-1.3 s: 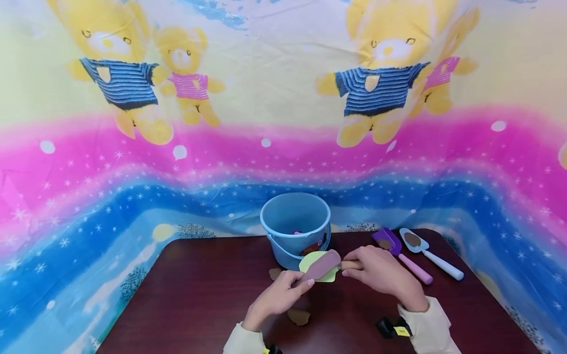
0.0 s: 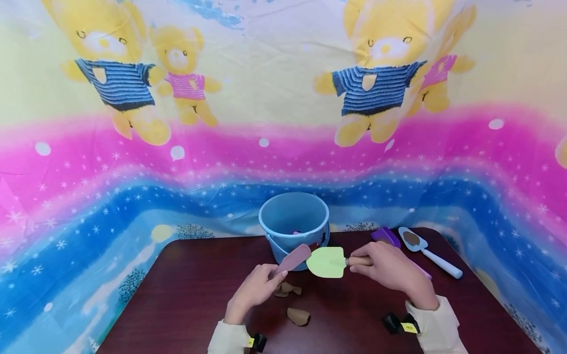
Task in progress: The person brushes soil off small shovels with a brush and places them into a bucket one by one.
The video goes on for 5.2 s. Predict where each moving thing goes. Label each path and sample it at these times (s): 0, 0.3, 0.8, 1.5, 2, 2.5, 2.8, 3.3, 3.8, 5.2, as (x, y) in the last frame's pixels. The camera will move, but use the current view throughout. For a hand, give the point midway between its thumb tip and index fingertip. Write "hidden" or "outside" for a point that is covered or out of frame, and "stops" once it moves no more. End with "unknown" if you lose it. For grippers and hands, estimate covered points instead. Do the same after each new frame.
mauve pink brush: (293, 259) (290, 256) (290, 253) (289, 249) (300, 255) (311, 262) (307, 261) (301, 261) (293, 257) (309, 260)
green shovel with wooden handle: (338, 263) (333, 263) (331, 265) (324, 260) (323, 261) (328, 260) (328, 258) (329, 257) (330, 256) (328, 263)
left hand: (287, 280) (285, 277) (285, 275) (284, 273) (299, 275) (305, 283) (301, 282) (296, 281) (287, 278) (305, 280)
right hand: (358, 271) (349, 271) (348, 267) (340, 263) (339, 265) (341, 265) (343, 262) (344, 261) (346, 262) (340, 266)

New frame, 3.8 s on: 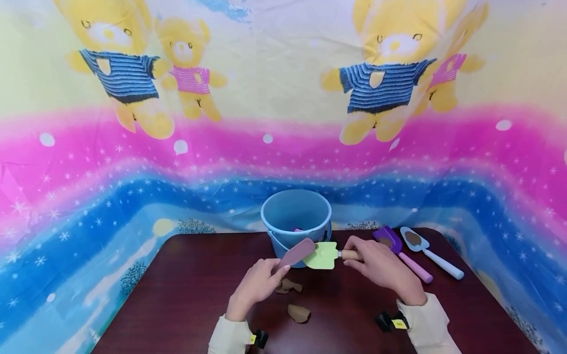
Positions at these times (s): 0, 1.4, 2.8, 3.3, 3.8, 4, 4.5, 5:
mauve pink brush: (295, 255) (311, 258) (295, 252) (308, 254) (311, 257) (307, 255) (295, 253) (303, 253)
left hand: (288, 275) (307, 277) (290, 276) (307, 276) (308, 280) (306, 277) (291, 276) (303, 274)

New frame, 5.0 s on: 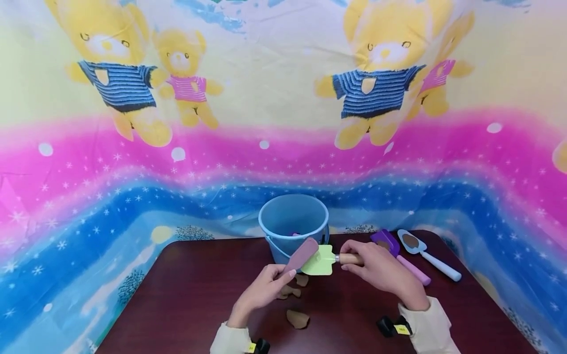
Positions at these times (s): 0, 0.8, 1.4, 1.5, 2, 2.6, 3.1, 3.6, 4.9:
mauve pink brush: (300, 257) (305, 260) (299, 257) (303, 257) (313, 263) (296, 258) (282, 251) (279, 250) (288, 255)
green shovel with wooden handle: (330, 260) (332, 260) (330, 260) (330, 261) (331, 261) (335, 257) (338, 245) (331, 220) (297, 225)
left hand: (300, 278) (303, 283) (299, 277) (302, 277) (308, 288) (294, 279) (280, 272) (276, 271) (285, 275)
right hand: (345, 264) (347, 264) (345, 264) (345, 264) (343, 266) (349, 263) (355, 255) (346, 229) (302, 226)

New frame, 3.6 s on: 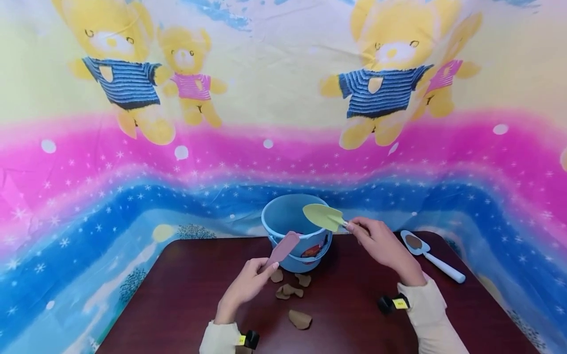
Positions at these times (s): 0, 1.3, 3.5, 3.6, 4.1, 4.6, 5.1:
mauve pink brush: (283, 250) (291, 256) (294, 256) (295, 256) (297, 256) (300, 259) (310, 264)
green shovel with wooden handle: (336, 220) (300, 225) stops
purple shovel with pink handle: (407, 255) (407, 255) (395, 255) (392, 252) (366, 259) (341, 267) (334, 264)
left hand: (279, 271) (288, 276) (292, 276) (292, 276) (293, 276) (296, 279) (305, 284)
right hand: (350, 230) (305, 226) (411, 268) (407, 266) (379, 269) (353, 276) (346, 275)

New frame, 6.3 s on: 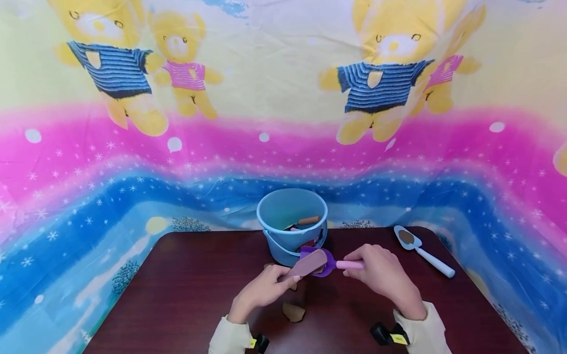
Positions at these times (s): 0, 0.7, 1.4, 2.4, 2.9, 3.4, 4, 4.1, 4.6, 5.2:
mauve pink brush: (307, 265) (303, 259) (304, 264) (311, 268) (288, 261) (308, 265) (314, 270) (312, 269) (300, 267) (287, 261)
left hand: (300, 285) (298, 280) (298, 283) (302, 288) (283, 280) (300, 286) (304, 290) (301, 289) (292, 285) (281, 281)

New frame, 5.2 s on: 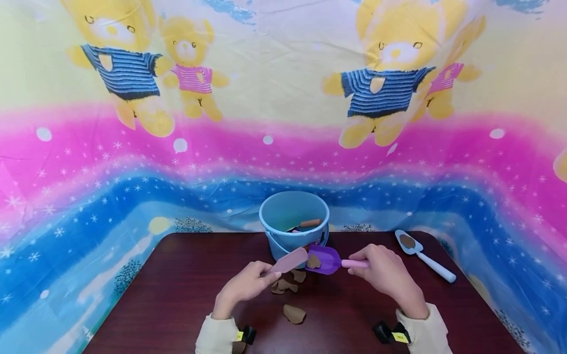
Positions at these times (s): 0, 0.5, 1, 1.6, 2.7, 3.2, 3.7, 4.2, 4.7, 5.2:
mauve pink brush: (289, 262) (317, 268) (309, 265) (294, 261) (318, 264) (309, 260) (295, 253) (316, 261) (313, 261) (293, 254)
left hand: (283, 281) (309, 289) (301, 285) (286, 281) (310, 286) (301, 283) (290, 276) (307, 286) (305, 285) (288, 276)

